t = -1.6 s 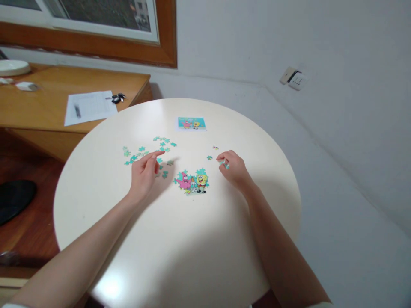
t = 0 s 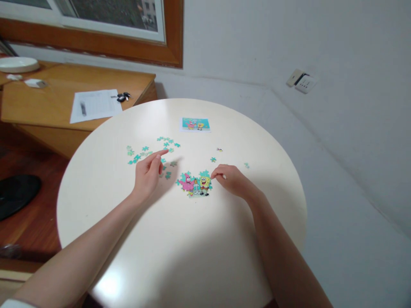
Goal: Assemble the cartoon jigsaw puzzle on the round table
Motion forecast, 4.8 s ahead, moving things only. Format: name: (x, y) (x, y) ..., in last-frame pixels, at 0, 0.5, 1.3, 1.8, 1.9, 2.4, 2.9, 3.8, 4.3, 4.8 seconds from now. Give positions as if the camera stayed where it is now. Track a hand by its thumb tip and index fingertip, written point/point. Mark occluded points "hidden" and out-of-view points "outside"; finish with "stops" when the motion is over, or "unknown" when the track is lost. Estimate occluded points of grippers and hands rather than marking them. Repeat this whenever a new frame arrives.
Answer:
turquoise jigsaw piece: (130, 163) (130, 163) (130, 163) (130, 163) (130, 163) (130, 163) (130, 163) (130, 160) (132, 162) (148, 162)
left hand: (160, 155)/(169, 152) (160, 154)/(169, 153) (161, 155)/(168, 156) (144, 147)/(152, 149) (141, 145)/(147, 146) (125, 140)/(126, 137) (109, 142)/(106, 137) (136, 161)/(131, 158) (133, 165)/(131, 164) (153, 162)/(146, 160)
right hand: (220, 175)/(211, 181) (219, 173)/(212, 178) (219, 177)/(212, 180) (220, 176)/(212, 180) (220, 176)/(212, 180) (220, 172)/(213, 175) (221, 170)/(215, 172) (221, 170)/(215, 171) (221, 170)/(215, 172) (218, 168)/(211, 170)

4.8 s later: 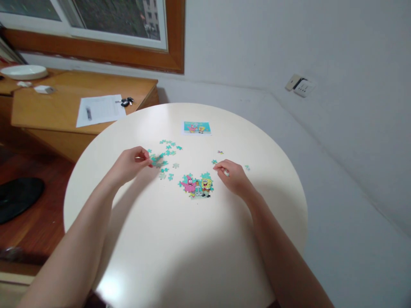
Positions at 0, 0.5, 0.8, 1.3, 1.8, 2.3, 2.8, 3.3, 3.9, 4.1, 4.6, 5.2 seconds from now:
turquoise jigsaw piece: (152, 164) (192, 183) (192, 183) (212, 173) (214, 179) stops
left hand: (156, 164)/(149, 162) (196, 187)/(189, 183) (197, 186)/(190, 182) (191, 180)/(190, 179) (193, 195)/(201, 186) stops
right hand: (219, 170)/(212, 172) (194, 183)/(190, 183) (193, 186)/(192, 181) (211, 177)/(209, 174) (215, 180)/(212, 180) (214, 179)/(213, 181) (215, 179)/(214, 181) (213, 179)/(215, 180) stops

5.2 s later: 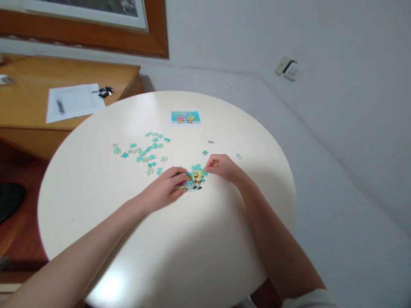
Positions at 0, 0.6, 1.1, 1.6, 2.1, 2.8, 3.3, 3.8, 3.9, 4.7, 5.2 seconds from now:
turquoise jigsaw piece: (204, 172) (205, 172) (205, 172) (205, 172) (205, 172) (205, 172) (205, 172) (205, 173) (204, 172) (206, 181) (206, 181)
left hand: (184, 188)/(191, 181) (184, 189)/(192, 181) (175, 170)/(180, 170) (166, 162)/(168, 164) (166, 162)/(169, 164) (160, 164)/(160, 167) (167, 177)/(168, 175) (169, 178)/(169, 179) (169, 178)/(169, 179) (171, 179)/(168, 184) (169, 174)/(174, 177)
right hand: (204, 170)/(208, 170) (205, 169)/(211, 169) (211, 153)/(218, 155) (213, 147)/(219, 155) (192, 163)/(209, 170) (207, 172)/(205, 171) (208, 176)/(205, 172) (208, 176)/(204, 172) (207, 176)/(205, 172) (208, 182)/(208, 180) (209, 173)/(205, 176)

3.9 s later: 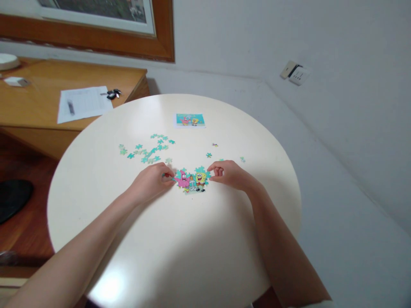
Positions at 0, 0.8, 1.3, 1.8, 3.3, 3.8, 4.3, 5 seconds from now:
turquoise jigsaw piece: (208, 175) (209, 183) stops
left hand: (173, 180)/(173, 180) (175, 181)/(171, 185) (174, 175)/(178, 179) (173, 179)/(181, 181) (173, 179)/(182, 179) (170, 174)/(179, 172) (166, 171)/(172, 169) (159, 163)/(163, 163)
right hand: (211, 179)/(208, 175) (212, 185)/(212, 182) (212, 176)/(209, 178) (212, 177)/(207, 179) (211, 176)/(206, 177) (213, 168)/(208, 170) (214, 165)/(209, 166) (218, 159)/(213, 158)

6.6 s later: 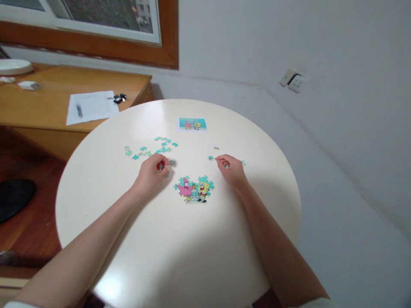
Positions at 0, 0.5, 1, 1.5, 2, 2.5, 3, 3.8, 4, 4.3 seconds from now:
right hand: (219, 162)/(215, 162) (219, 159)/(222, 162) (229, 159)/(235, 163) (236, 158)/(240, 162) (231, 155)/(237, 159) (231, 154)/(239, 160) (233, 154)/(240, 161) (229, 157)/(239, 164) (229, 155)/(240, 165) (225, 167)/(229, 168)

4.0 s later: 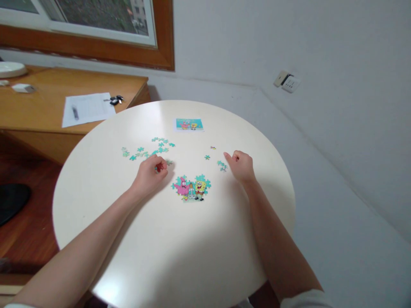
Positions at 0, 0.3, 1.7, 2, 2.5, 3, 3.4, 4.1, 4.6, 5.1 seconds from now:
turquoise jigsaw piece: (224, 166) (223, 166) (211, 159) (208, 161) (206, 162) (201, 165) (200, 166) (209, 165) stops
left hand: (163, 170)/(164, 172) (162, 170)/(163, 171) (206, 207)/(204, 185) (206, 206)/(204, 184) (205, 205)/(204, 185) (204, 204)/(204, 185) (204, 204)/(204, 186) (202, 201)/(206, 187) (195, 189)/(203, 183) (189, 180)/(195, 178)
right hand: (225, 154)/(236, 164) (221, 166)/(225, 167) (210, 159)/(212, 157) (209, 161)/(207, 158) (205, 163)/(204, 160) (203, 165)/(200, 164) (202, 167)/(200, 165) (213, 165)/(212, 165) (225, 158)/(222, 159) (232, 160)/(228, 160)

